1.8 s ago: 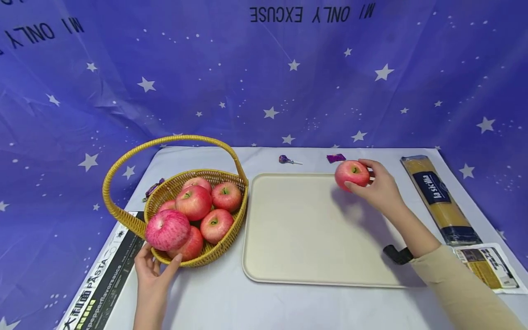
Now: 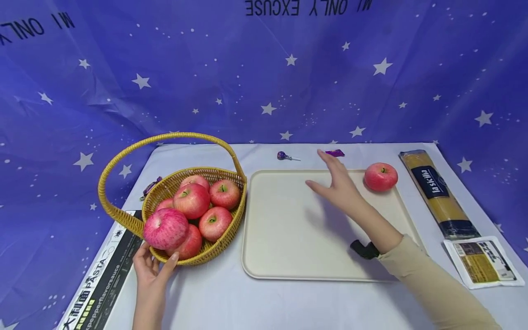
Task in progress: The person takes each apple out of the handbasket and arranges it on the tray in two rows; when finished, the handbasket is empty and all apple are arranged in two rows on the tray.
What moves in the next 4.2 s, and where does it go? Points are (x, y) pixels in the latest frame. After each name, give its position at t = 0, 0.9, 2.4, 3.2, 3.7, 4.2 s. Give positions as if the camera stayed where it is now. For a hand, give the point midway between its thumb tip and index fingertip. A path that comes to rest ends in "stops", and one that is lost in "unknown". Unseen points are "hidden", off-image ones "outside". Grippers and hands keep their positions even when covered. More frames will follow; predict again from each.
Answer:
red apple: (191, 201) (191, 200) (319, 175) (343, 174) stops
right hand: (312, 167) (186, 195) (316, 171) (342, 171) (325, 166) (223, 199)

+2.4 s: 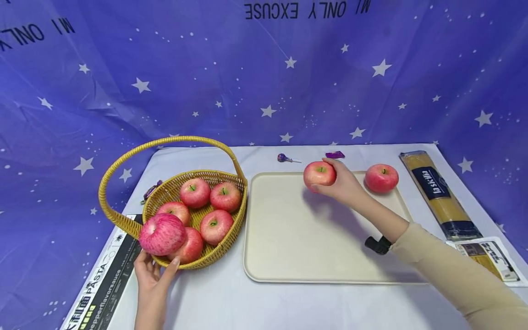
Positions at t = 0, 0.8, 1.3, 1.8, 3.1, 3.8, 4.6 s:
red apple: (319, 177) (343, 175) stops
pink streaked apple: (163, 235) (163, 235) (163, 235) (163, 235) (176, 219) (299, 175) (306, 175)
right hand: (317, 172) (343, 172) (325, 168) (224, 201) (171, 218) (296, 174) (304, 173)

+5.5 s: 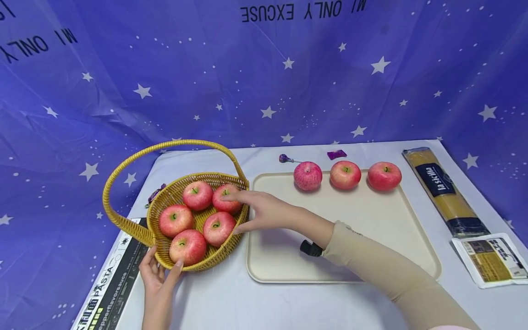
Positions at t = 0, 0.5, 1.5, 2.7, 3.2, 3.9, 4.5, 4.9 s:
red apple: (219, 228) (218, 229) (219, 213) (262, 183) stops
right hand: (227, 217) (206, 229) (210, 213) (255, 180) (254, 172) (204, 217) (179, 246) (181, 250)

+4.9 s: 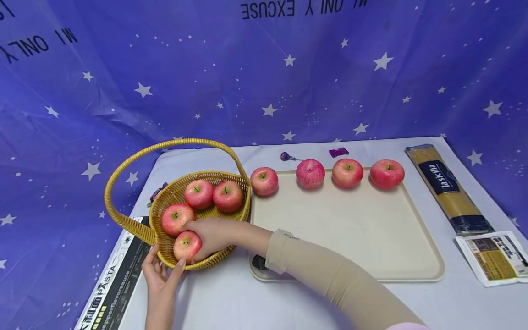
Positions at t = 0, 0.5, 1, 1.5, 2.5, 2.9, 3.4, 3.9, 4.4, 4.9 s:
red apple: (189, 246) (198, 225) (291, 201) (388, 199) (402, 209) stops
right hand: (183, 249) (194, 226) (290, 204) (386, 199) (414, 194) (357, 182) (241, 199) (215, 197) (213, 204) (216, 205)

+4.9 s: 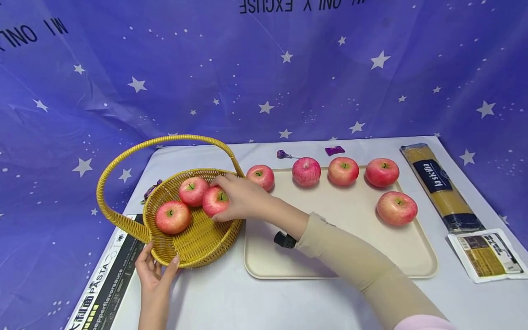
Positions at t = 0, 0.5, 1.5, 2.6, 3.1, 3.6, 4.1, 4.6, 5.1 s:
red apple: (217, 202) (290, 195) (347, 207) stops
red apple: (194, 192) (194, 192) (194, 192) (192, 191) (193, 191) (207, 193) (284, 197) (301, 207) (304, 206)
right hand: (210, 203) (284, 196) (341, 202) (192, 190) (189, 189) (205, 192) (285, 197) (302, 206) (295, 200)

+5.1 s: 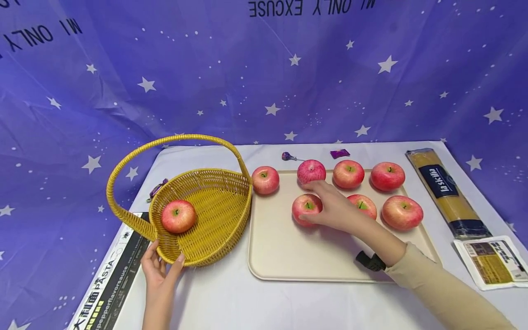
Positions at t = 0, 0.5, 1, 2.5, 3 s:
red apple: (178, 216) (178, 216) (176, 216) (261, 205) (265, 214)
right hand: (300, 202) (229, 203) (171, 215) (256, 205) (258, 215)

